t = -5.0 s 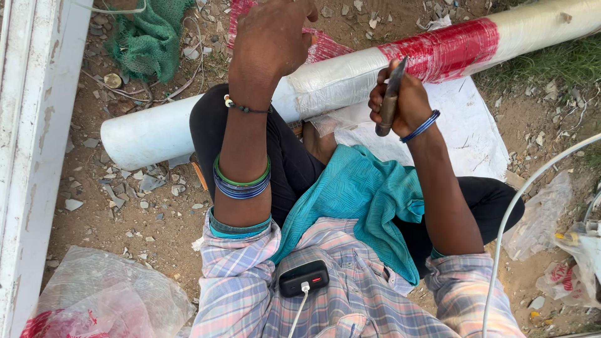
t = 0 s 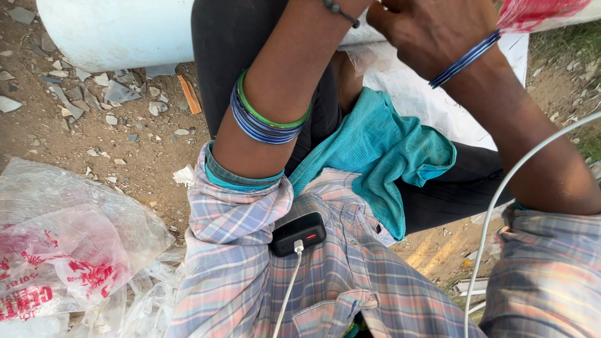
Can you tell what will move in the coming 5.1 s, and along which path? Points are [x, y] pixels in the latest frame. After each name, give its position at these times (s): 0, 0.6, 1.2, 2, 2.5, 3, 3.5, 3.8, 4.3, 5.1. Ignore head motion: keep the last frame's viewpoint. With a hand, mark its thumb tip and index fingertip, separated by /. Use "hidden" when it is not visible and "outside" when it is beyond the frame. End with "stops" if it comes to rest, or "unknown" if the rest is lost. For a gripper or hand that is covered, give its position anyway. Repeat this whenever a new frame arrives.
knife with a brown handle: hidden [439, 115] [427, 116] [431, 119] [429, 122] [428, 125] [425, 126] stops
clear plastic wrap with red print: hidden hidden [461, 40] [455, 33] [453, 32] [459, 39] [452, 26] [463, 33] [463, 35] [473, 45]
right hand: [407, 9]/[386, 10] [466, 89]/[461, 84] [461, 99]/[449, 95] [465, 101]/[447, 103] [464, 105]/[444, 106] [459, 117]/[448, 111] [453, 116]/[440, 114] [459, 117]/[443, 116] [458, 118]/[441, 117] [456, 120]/[438, 120]

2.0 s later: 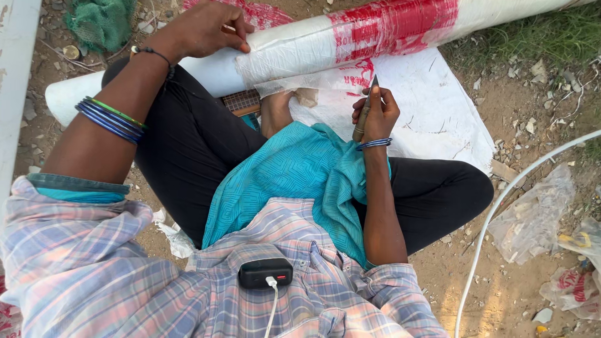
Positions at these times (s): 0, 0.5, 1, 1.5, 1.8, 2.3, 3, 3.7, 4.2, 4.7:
clear plastic wrap with red print: [349, 38] [352, 39] [343, 38] [349, 35] [353, 35] [353, 37] [358, 40] [364, 51] [343, 45] [343, 45]
left hand: [247, 47]/[241, 40] outside/[236, 2] [281, 57]/[271, 21] [277, 4]/[245, 5] [292, 18]/[268, 10] [359, 24]/[332, 5] outside/[338, 5] [374, 47]/[356, 25] outside outside
right hand: [376, 86]/[365, 93] [377, 90]/[365, 96] [388, 104]/[379, 103] [377, 103]/[366, 105] [379, 101]/[366, 105] [377, 102]/[364, 106] [374, 104]/[362, 109] [377, 97]/[369, 103] [372, 102]/[372, 103] [356, 99]/[360, 98]

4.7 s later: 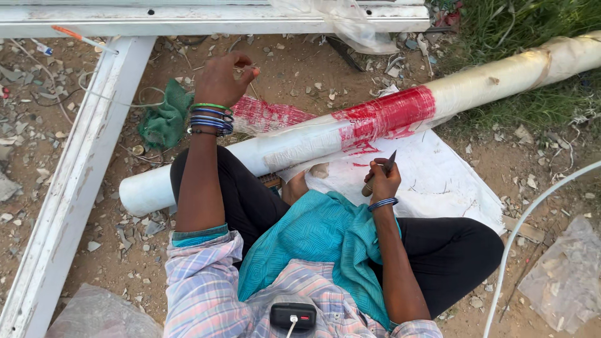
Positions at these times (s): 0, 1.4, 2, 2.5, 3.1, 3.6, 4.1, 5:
knife with a brown handle: [378, 175] [343, 179] stops
green mesh rag: [165, 118] [290, 91] [290, 105] [292, 107] [295, 109] [299, 108] [291, 117] [295, 116]
left hand: [257, 71]/[245, 63] [267, 55]/[286, 57] [280, 79]/[265, 73] [286, 119]/[275, 83] [285, 124]/[287, 94] [284, 117]/[300, 87] [285, 108]/[315, 71] [288, 120]/[296, 99]
right hand: [373, 162]/[375, 161] [339, 148]/[348, 135] [311, 109]/[315, 107] [310, 112]/[312, 111] [300, 118]/[298, 116] [293, 123]/[296, 113] [291, 124]/[292, 113] [287, 128]/[293, 117]

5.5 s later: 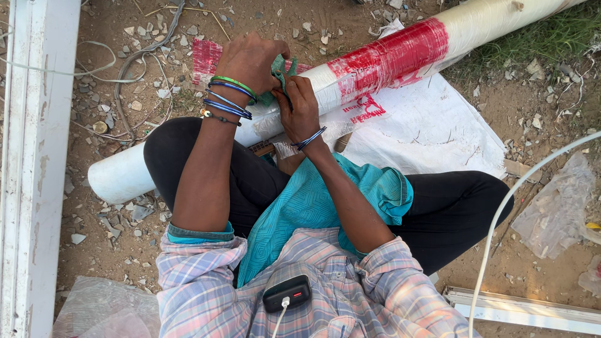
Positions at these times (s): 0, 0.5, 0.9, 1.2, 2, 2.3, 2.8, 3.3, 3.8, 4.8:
green mesh rag: [283, 70] [283, 68] [282, 68] [283, 69] [281, 75] [286, 86] [228, 78] [232, 77] [255, 60] [255, 60]
left hand: [276, 81]/[283, 54] [276, 82]/[283, 54] [274, 78]/[279, 51] [272, 79]/[279, 53] [282, 83]/[278, 61] [308, 77]/[293, 59] [347, 104]/[314, 93] [339, 83]/[313, 79] [276, 2]/[259, 10] [299, 19]/[291, 2]
right hand: [276, 92]/[281, 77] [276, 92]/[282, 75] [280, 89]/[287, 75] [279, 90]/[283, 81] [288, 89]/[290, 79] [302, 87]/[302, 82] [302, 93]/[306, 92] [282, 84]/[289, 82] [298, 34]/[294, 25] [304, 31]/[307, 17]

